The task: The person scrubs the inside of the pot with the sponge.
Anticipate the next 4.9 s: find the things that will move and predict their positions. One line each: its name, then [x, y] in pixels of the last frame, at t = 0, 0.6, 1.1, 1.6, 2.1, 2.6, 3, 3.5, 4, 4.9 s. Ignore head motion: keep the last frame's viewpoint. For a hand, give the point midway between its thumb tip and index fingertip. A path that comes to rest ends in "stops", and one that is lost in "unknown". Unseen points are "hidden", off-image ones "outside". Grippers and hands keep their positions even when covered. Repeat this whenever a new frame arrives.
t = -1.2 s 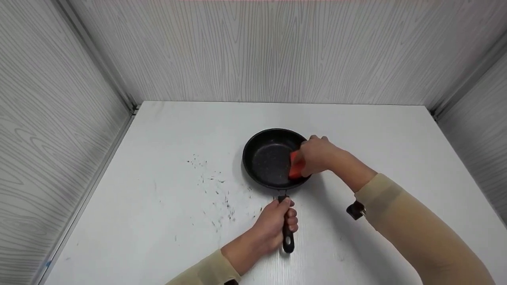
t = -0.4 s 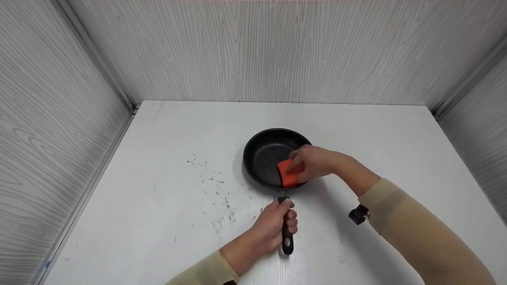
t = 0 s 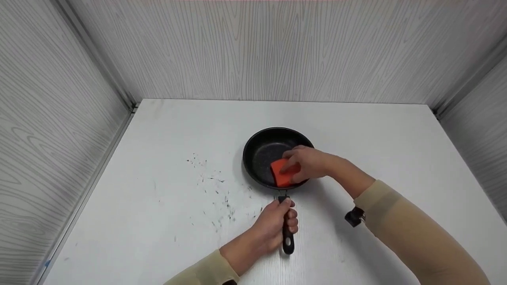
orange sponge: [284, 172] [278, 172] [269, 171] [265, 168] [263, 162] [264, 158] [268, 154] [276, 152] [279, 154] [282, 158]
right hand: [283, 173] [277, 174] [267, 174] [262, 170] [257, 164] [258, 159] [263, 155] [271, 153] [274, 155] [277, 160]

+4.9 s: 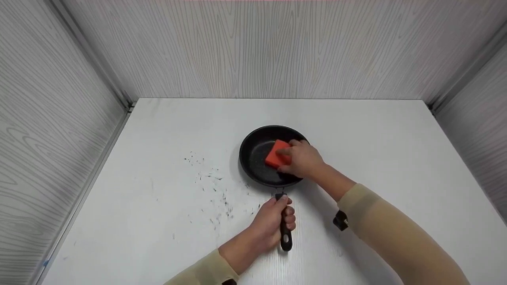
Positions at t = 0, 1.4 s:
orange sponge: [279, 155] [308, 137]
right hand: [274, 157] [304, 138]

